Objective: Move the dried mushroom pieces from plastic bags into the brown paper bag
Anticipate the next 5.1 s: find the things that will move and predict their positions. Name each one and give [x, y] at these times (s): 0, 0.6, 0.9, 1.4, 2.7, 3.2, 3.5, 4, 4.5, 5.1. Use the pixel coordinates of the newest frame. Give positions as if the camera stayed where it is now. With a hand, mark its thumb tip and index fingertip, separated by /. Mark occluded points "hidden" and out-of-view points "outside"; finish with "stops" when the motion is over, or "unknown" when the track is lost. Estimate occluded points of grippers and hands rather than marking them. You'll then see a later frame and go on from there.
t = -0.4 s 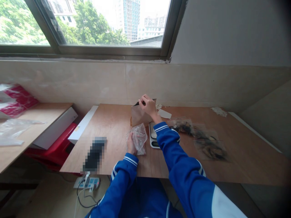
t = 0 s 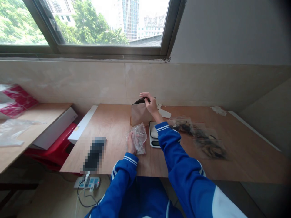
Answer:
clear plastic zip bag: [139, 137] [140, 138] [141, 139] [142, 137] [139, 143] [135, 141] [136, 143] [136, 143] [136, 143] hidden
clear plastic zip bag: [183, 127] [183, 127] [183, 127] [183, 127] [183, 127] [183, 127] [183, 127] [186, 129] [157, 139] [142, 141]
left hand: [132, 132]/[135, 132] [133, 131]/[136, 132] [135, 132]/[137, 133] [134, 132]/[135, 132] [132, 136]/[134, 131] [140, 143]/[137, 134] [142, 142]/[138, 133] [141, 140]/[141, 133] [149, 137]/[147, 140] [145, 138]/[145, 142]
right hand: [145, 99]/[141, 94] [145, 115]/[147, 113] [147, 125]/[145, 124] [153, 125]/[152, 123] [176, 130]/[179, 125] [174, 131]/[175, 128] [177, 130]/[176, 130] [178, 126]/[177, 128] [166, 127]/[167, 125] [147, 139]/[142, 140]

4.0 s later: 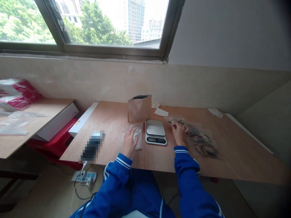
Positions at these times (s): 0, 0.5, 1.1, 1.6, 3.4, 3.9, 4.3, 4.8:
clear plastic zip bag: [179, 125] [146, 128] [134, 130] [136, 129] [133, 128] [132, 127] stops
handful of dried mushroom pieces: hidden hidden hidden hidden [134, 128] [149, 104] [138, 96] [138, 95]
left hand: [137, 135]/[137, 128] [143, 131]/[141, 133] [139, 131]/[139, 136] [138, 131]/[137, 137] [131, 128]/[134, 126] stops
right hand: [173, 124]/[172, 126] [159, 122]/[160, 120] [140, 132]/[137, 134] [145, 130]/[145, 135] [131, 129]/[130, 126] [144, 101]/[146, 100] [136, 95]/[135, 94] [135, 98]/[135, 97]

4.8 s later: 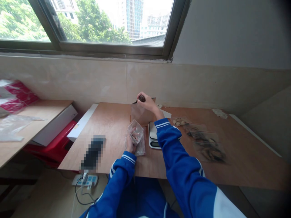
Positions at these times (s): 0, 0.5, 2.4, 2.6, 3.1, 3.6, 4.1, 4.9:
dark dried mushroom pieces: hidden hidden [136, 134] [137, 130] [145, 92] [140, 100] hidden hidden
right hand: [139, 101]/[138, 99] [142, 100]/[139, 98] [135, 139]/[133, 133] [136, 135]/[134, 128] [143, 96]/[144, 88] [139, 102]/[139, 98] [137, 126]/[140, 122] [140, 142]/[143, 138]

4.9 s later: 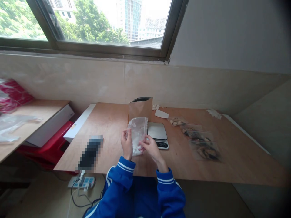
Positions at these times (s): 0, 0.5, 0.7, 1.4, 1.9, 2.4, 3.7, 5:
clear plastic zip bag: [138, 134] [132, 137] [133, 138] [135, 140] [135, 141] [133, 143] stops
clear plastic zip bag: [206, 151] [206, 151] [206, 151] [206, 151] [209, 152] [184, 143] [142, 139] [144, 132]
left hand: [131, 130]/[131, 132] [124, 133]/[124, 137] [126, 134]/[125, 136] [130, 139]/[123, 136] [140, 142]/[140, 135] [147, 141]/[145, 131] [148, 139]/[148, 145] [136, 132]/[139, 132]
right hand: [138, 141]/[141, 137] [135, 146]/[136, 147] [136, 147]/[136, 149] [183, 144]/[181, 142] [196, 154]/[196, 153] [201, 142]/[201, 142] [150, 141]/[142, 137] [140, 138]/[139, 132]

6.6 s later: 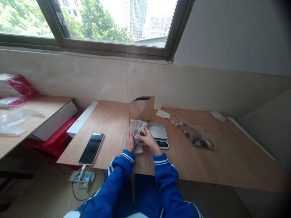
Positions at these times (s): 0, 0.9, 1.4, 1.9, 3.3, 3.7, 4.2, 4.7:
clear plastic zip bag: [138, 131] [137, 130] [137, 130] hidden [137, 130] [139, 129] [131, 134] [131, 135]
handful of dried mushroom pieces: [143, 133] [149, 90] [143, 97] [144, 98] hidden hidden hidden hidden
small dried mushroom slice: hidden [140, 140] [139, 140] hidden [140, 141] [141, 137] [149, 112] hidden
right hand: [136, 135]/[139, 130] [146, 91]/[148, 85] [141, 99]/[139, 95] [144, 100]/[141, 99] [145, 120]/[143, 121] [139, 135]/[140, 135] [146, 114]/[146, 111] [149, 98]/[146, 95]

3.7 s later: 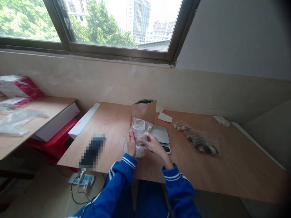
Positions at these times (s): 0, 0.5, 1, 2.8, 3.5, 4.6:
clear plastic zip bag: [140, 132] [132, 137] [132, 138] [132, 143] [129, 144] hidden
clear plastic zip bag: [207, 148] [207, 148] [207, 148] hidden [148, 147] [138, 154]
small dried mushroom slice: [142, 141] [151, 115] hidden hidden hidden hidden
left hand: [132, 131]/[135, 135] [122, 134]/[126, 137] [123, 135]/[125, 138] [139, 143]/[139, 135] [146, 142]/[144, 145] [142, 146]/[140, 152]
right hand: [140, 138]/[141, 138] [148, 117]/[148, 115] [151, 102]/[148, 98] unknown

